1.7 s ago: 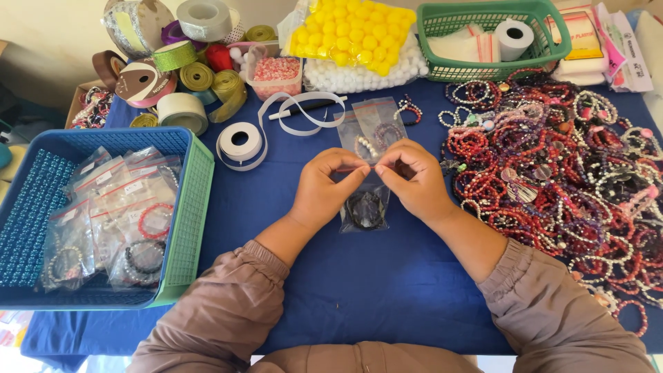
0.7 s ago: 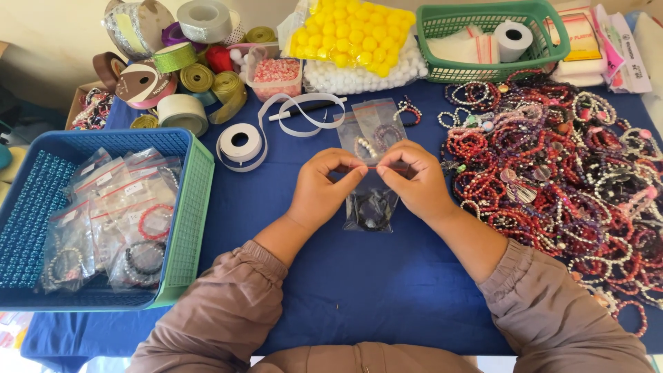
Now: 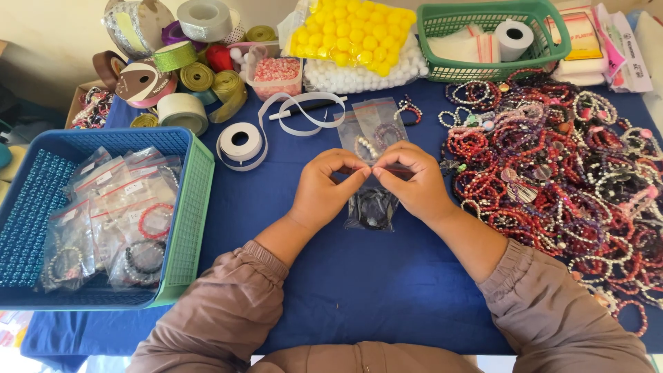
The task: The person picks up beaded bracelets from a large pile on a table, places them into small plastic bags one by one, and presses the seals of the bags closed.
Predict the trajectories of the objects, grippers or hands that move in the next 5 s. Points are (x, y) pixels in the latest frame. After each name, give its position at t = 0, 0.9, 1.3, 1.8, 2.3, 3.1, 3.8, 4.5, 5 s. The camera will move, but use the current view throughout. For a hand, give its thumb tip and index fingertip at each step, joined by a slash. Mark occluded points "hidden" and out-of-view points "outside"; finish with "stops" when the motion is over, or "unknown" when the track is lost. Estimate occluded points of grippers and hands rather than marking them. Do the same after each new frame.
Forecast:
clear zip bag with dark beaded bracelet: (370, 200) (366, 188) (362, 196) (362, 187) (364, 168) (380, 137) (371, 142) (383, 141) hidden
left hand: (367, 172)/(365, 169) (350, 157)/(351, 156) (359, 167)/(362, 167) (354, 157)/(359, 157) (351, 154)/(349, 129) (369, 161)/(371, 139) (371, 173)/(370, 134) (380, 170)/(385, 145) (451, 112)/(452, 106)
right hand: (378, 171)/(379, 171) (377, 165)/(378, 161) (375, 171)/(373, 170) (386, 154)/(376, 160) (374, 168)/(374, 164) (395, 155)/(394, 136) (385, 165)/(380, 139) (397, 157)/(390, 136) (462, 115)/(462, 109)

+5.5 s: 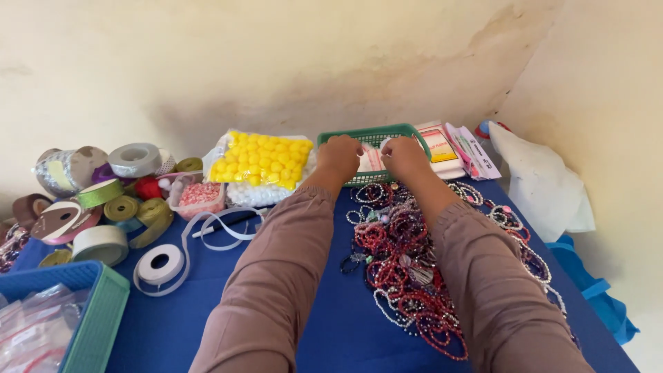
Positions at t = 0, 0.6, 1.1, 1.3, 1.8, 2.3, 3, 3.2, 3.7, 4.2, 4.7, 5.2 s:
empty clear zip bag: hidden hidden (366, 152) (368, 152) (370, 154) (358, 166) (279, 282) (273, 296) (264, 295) stops
left hand: (355, 158)/(360, 156) (359, 157)/(356, 156) (358, 155)/(357, 150) (362, 155)/(356, 149) (357, 145)/(357, 145) (332, 157)/(341, 143) (262, 282)/(260, 259) (272, 295)/(270, 278) (281, 289)/(280, 280) (278, 280)/(274, 267) (278, 281)/(278, 270) (276, 284)/(276, 265)
right hand: (384, 158)/(385, 155) (375, 158)/(373, 141) (371, 151)/(376, 148) (375, 150)/(378, 149) (382, 150)/(386, 145) (384, 155)/(380, 141) (303, 263)/(303, 250) (296, 275)/(292, 263) (295, 274)/(291, 261) (290, 280)/(292, 259) (287, 286)/(290, 262) (292, 282)/(293, 264)

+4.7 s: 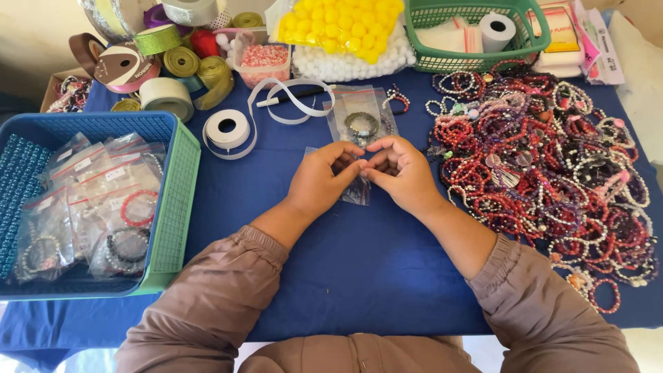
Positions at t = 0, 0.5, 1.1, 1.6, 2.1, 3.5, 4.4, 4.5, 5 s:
empty clear zip bag: (345, 180) (345, 178) (342, 180) (341, 178) (340, 178) (346, 195) (336, 191) (335, 192) (341, 195)
left hand: (362, 165)/(361, 155) (360, 167)/(362, 148) (363, 174)/(364, 147) (359, 174)/(364, 146) (359, 173)/(366, 147) (356, 177)/(359, 161) (362, 165)/(368, 156) (363, 167)/(368, 159) (358, 162)/(363, 169)
right hand: (365, 173)/(370, 150) (370, 170)/(373, 152) (367, 170)/(367, 168) (365, 172)/(365, 167) (366, 170)/(366, 166) (373, 167)/(368, 166) (367, 176)/(369, 173) (368, 175)/(368, 173) (375, 169)/(373, 170)

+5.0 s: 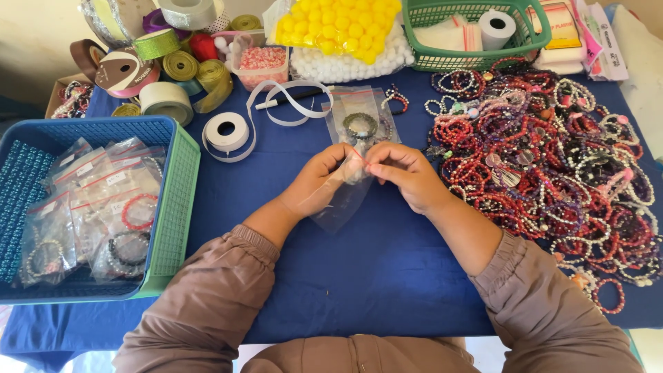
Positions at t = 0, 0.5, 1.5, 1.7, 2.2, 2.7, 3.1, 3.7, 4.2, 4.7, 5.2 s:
empty clear zip bag: (340, 195) (345, 205) (359, 210) (353, 210) (364, 182) (369, 144) (372, 143) (363, 155) (360, 141) (347, 140) (349, 148)
left hand: (357, 162)/(362, 168) (355, 167)/(359, 175) (362, 175)/(367, 186) (361, 175)/(365, 187) (346, 153)/(360, 152) (340, 151)/(341, 118) (331, 142)/(333, 132) (341, 148)/(348, 147) (337, 146)/(342, 146) (336, 145)/(338, 147) (350, 159)/(344, 158)
right hand: (374, 168)/(372, 169) (371, 172)/(369, 172) (376, 177)/(374, 178) (376, 179)/(374, 181) (383, 155)/(372, 141) (402, 135)/(400, 134) (408, 132)/(405, 129) (389, 148)/(398, 116) (374, 162)/(393, 149) (374, 169)/(386, 139) (374, 162)/(379, 148)

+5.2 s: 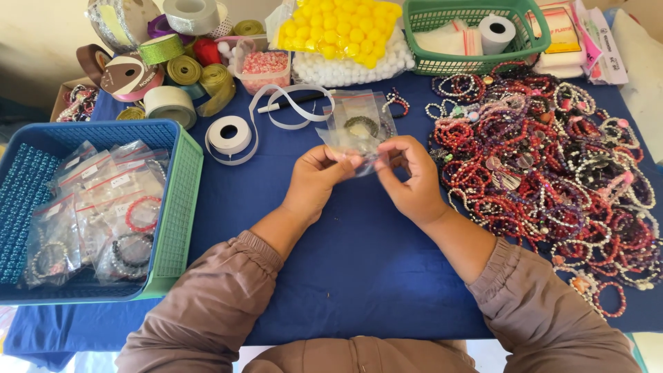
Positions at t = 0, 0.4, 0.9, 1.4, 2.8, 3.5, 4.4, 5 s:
empty clear zip bag: (351, 149) (360, 164) (360, 166) (365, 173) (350, 168) (349, 175) (350, 152) (347, 163)
left hand: (352, 160)/(346, 159) (338, 149)/(320, 137) (337, 145)/(337, 142) (344, 150)/(324, 135) (366, 185)/(358, 143) (362, 196)/(362, 146) (329, 145)/(322, 126) (354, 179)/(340, 126)
right hand: (376, 163)/(381, 149) (392, 154)/(386, 147) (390, 152)/(389, 143) (389, 150)/(384, 148) (368, 173)/(366, 169) (360, 192)/(362, 155) (369, 174)/(380, 137) (368, 180)/(371, 146)

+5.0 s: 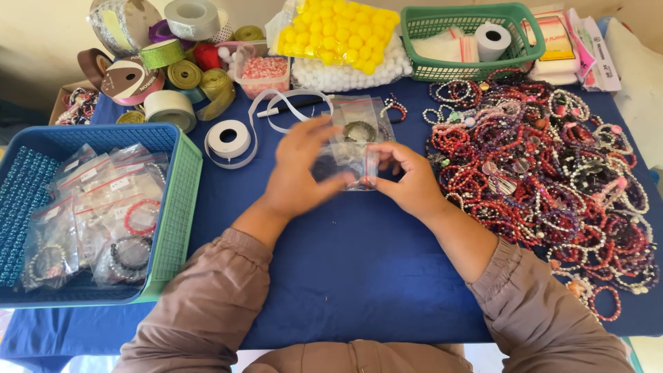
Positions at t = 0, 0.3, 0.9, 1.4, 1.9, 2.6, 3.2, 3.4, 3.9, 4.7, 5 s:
empty clear zip bag: (345, 167) (347, 178) (347, 179) (345, 179) (321, 177) stops
dark beaded bracelet: hidden hidden hidden hidden hidden hidden hidden hidden (567, 113) (572, 106) (577, 102)
left hand: (352, 181)/(338, 129) (364, 206)/(357, 145) (360, 200)/(361, 153) (364, 200)/(363, 145) (386, 186)/(396, 157) (512, 167)/(525, 158) (552, 126)/(553, 120) (546, 117)/(544, 108) (555, 111)/(547, 106) (557, 96)/(562, 94) (549, 110)/(562, 97)
right hand: (365, 183)/(369, 150) (359, 192)/(362, 159) (372, 178)/(371, 171) (376, 170)/(377, 162) (393, 153)/(394, 136) (550, 137)/(553, 129) (583, 127)/(581, 120) (593, 120)/(592, 114) (574, 123)/(582, 110) (572, 118)/(581, 108) (585, 113)/(598, 101)

